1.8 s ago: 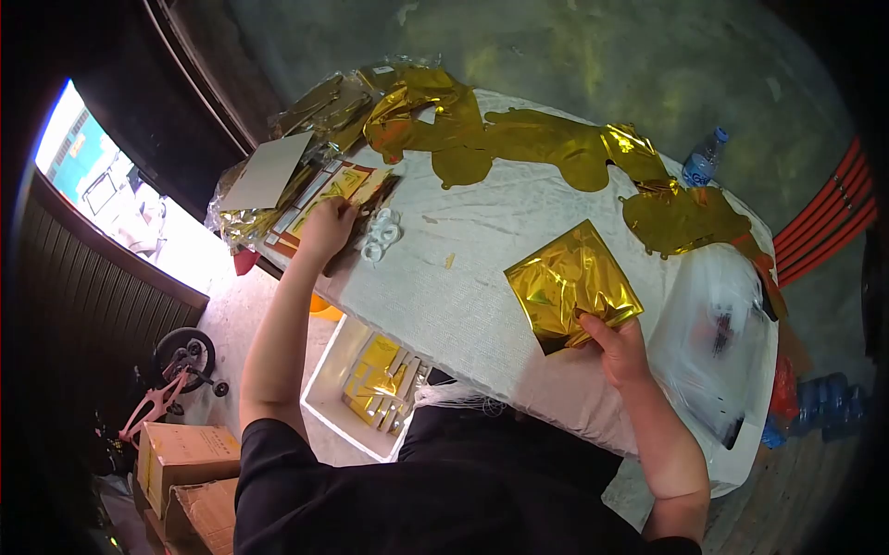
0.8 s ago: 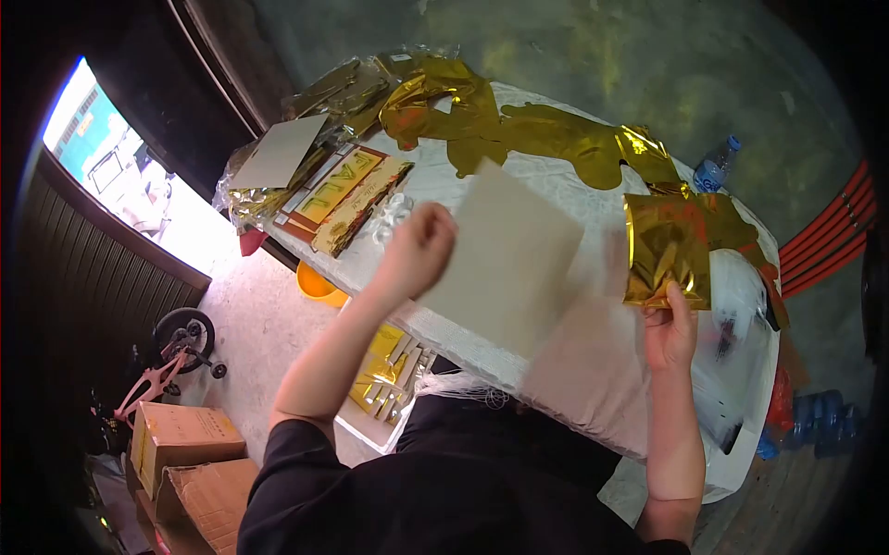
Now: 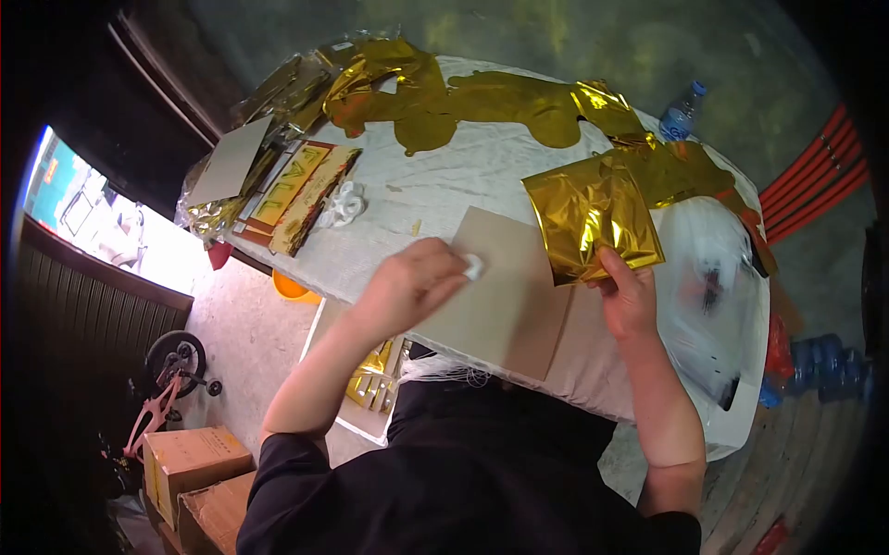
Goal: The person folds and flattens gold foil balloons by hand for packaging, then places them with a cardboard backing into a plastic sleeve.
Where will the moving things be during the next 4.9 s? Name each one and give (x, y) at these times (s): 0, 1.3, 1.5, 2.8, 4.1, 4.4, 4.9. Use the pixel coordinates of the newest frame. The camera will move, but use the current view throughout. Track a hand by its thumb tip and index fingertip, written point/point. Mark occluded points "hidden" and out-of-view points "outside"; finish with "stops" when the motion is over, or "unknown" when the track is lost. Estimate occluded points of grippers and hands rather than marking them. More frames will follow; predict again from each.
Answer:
folded gold foil balloon: (593, 218) (519, 292) (519, 293) (520, 290) (529, 281) stops
left hand: (453, 277)/(457, 266) (497, 311)/(516, 279) (496, 311)/(517, 279) (486, 316)/(507, 266) (546, 238)/(551, 235) (551, 241)/(553, 237) (556, 241)/(554, 239)
right hand: (605, 252)/(604, 234) (540, 301)/(534, 294) (564, 288)/(574, 274) (572, 281)/(585, 242) (535, 319)/(561, 261) stops

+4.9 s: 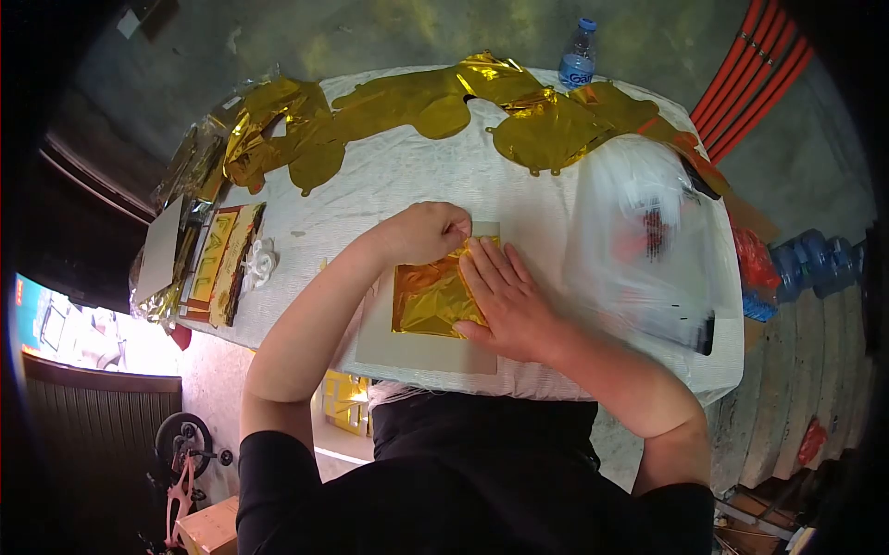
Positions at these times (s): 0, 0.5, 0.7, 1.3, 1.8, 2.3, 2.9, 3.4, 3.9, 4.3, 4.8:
folded gold foil balloon: (443, 287) (441, 288) (441, 289) (441, 288) (437, 289) (437, 285) (433, 288) (440, 285) (486, 268) (481, 250) (481, 246)
left hand: (459, 236)/(459, 234) (459, 235)/(456, 233) (459, 234)/(456, 232) (455, 239)/(448, 233) (452, 243)/(447, 230) (430, 222)/(431, 198) (399, 336)/(416, 248) (393, 354)/(389, 264) (432, 298)/(427, 244) (618, 263)/(629, 247) (611, 262)/(600, 252)

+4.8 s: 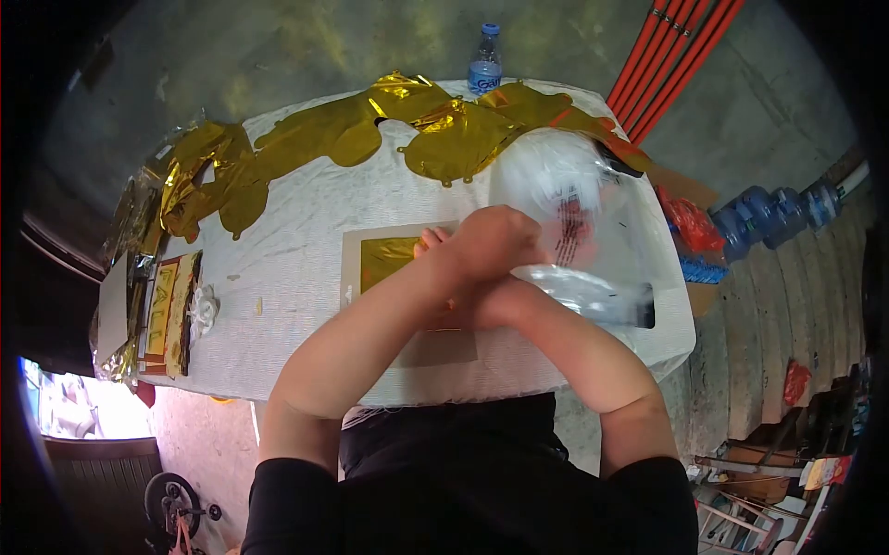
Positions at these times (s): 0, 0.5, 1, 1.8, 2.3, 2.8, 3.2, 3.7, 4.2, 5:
folded gold foil balloon: (400, 264) (406, 282) (406, 282) (406, 283) hidden hidden hidden hidden hidden hidden
cardboard backing card: (396, 291) (395, 300) (397, 299) (399, 299) (395, 295) (383, 296) (374, 297) stops
clear plastic sleeve: (569, 233) (312, 210) (254, 308) (254, 308) (254, 308) (252, 306) (248, 303) (237, 296) (236, 289) (241, 290)
left hand: (530, 257)/(518, 250) (243, 237)/(243, 225) (249, 379)/(238, 355) (340, 312)/(337, 296) (342, 294)/(338, 295) (313, 287)/(304, 280) (313, 288)/(306, 281) (311, 289)/(307, 281) (310, 287)/(306, 280) (301, 282)/(306, 266)

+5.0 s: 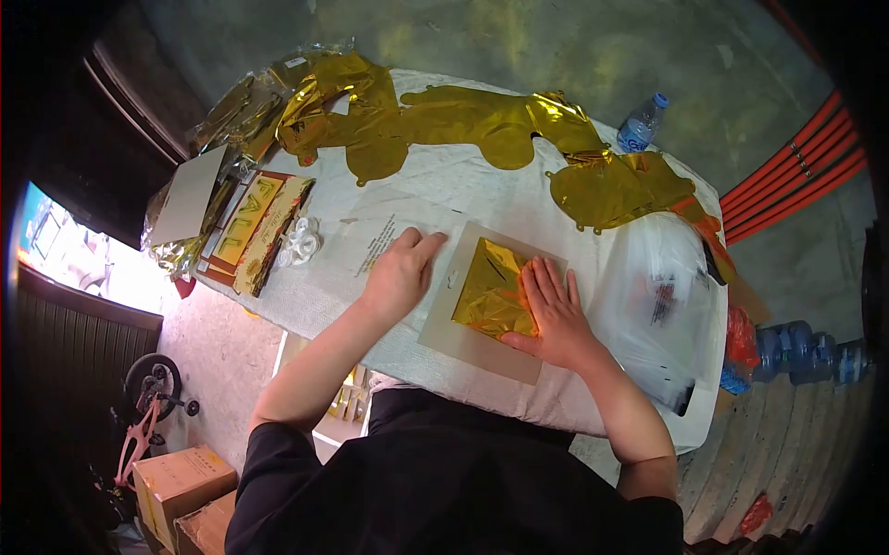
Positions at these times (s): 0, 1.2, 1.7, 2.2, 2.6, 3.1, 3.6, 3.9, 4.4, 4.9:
clear plastic sleeve: (389, 257) (399, 270) (396, 270) (393, 267) (394, 269) (397, 271) (399, 276) (400, 273) (412, 265) (414, 263)
left hand: (428, 261)/(438, 248) (443, 286)/(441, 271) (432, 301)/(430, 285) (434, 285)/(430, 271) (440, 290)/(442, 280) (429, 304)/(441, 280) (436, 316)/(449, 287) (444, 303)/(443, 281) (457, 303)/(453, 292) (452, 309)/(469, 285)

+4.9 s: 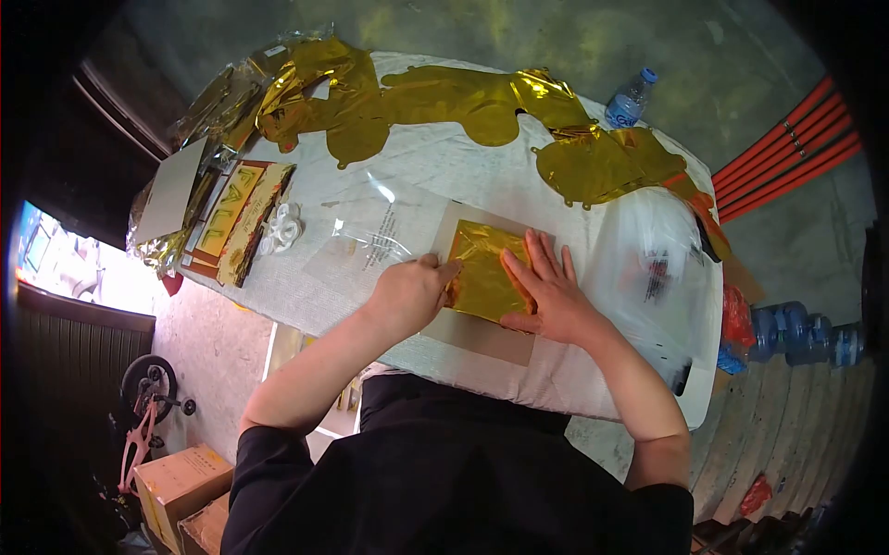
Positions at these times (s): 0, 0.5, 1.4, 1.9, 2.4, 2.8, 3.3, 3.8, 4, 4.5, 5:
clear plastic sleeve: (393, 241) (393, 246) (406, 252) (414, 253) (418, 256) (421, 255) (424, 255) stops
left hand: (438, 289)/(454, 264) (443, 283)/(442, 262) (469, 309)/(472, 247) (479, 317)/(488, 259) (482, 318)/(487, 249) (486, 314)/(481, 251) (509, 246)/(520, 236) (505, 236)/(512, 228) (506, 237)/(513, 230) (504, 240)/(510, 234) (508, 236)/(510, 239)

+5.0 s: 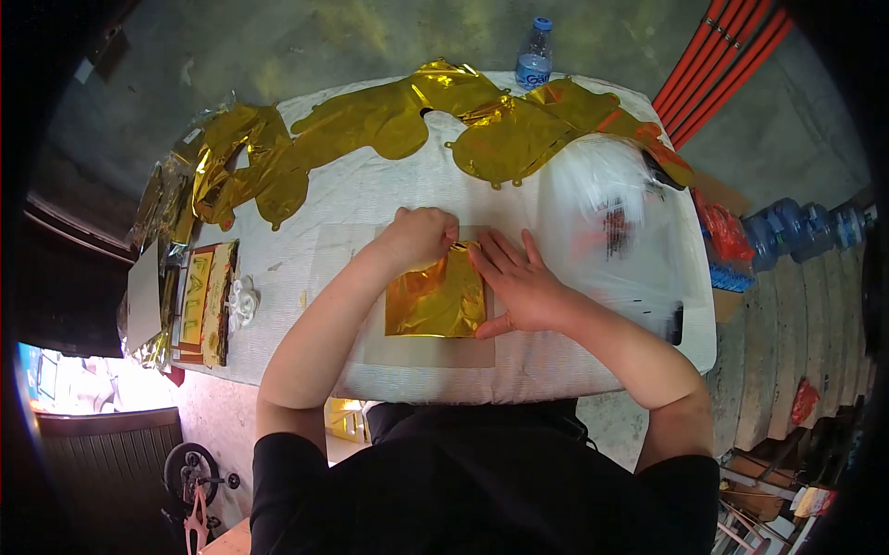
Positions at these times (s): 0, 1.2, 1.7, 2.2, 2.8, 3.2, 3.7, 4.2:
left hand: (442, 241)/(446, 243) (444, 241)/(443, 240) (455, 301)/(448, 248) (454, 334)/(444, 245) stops

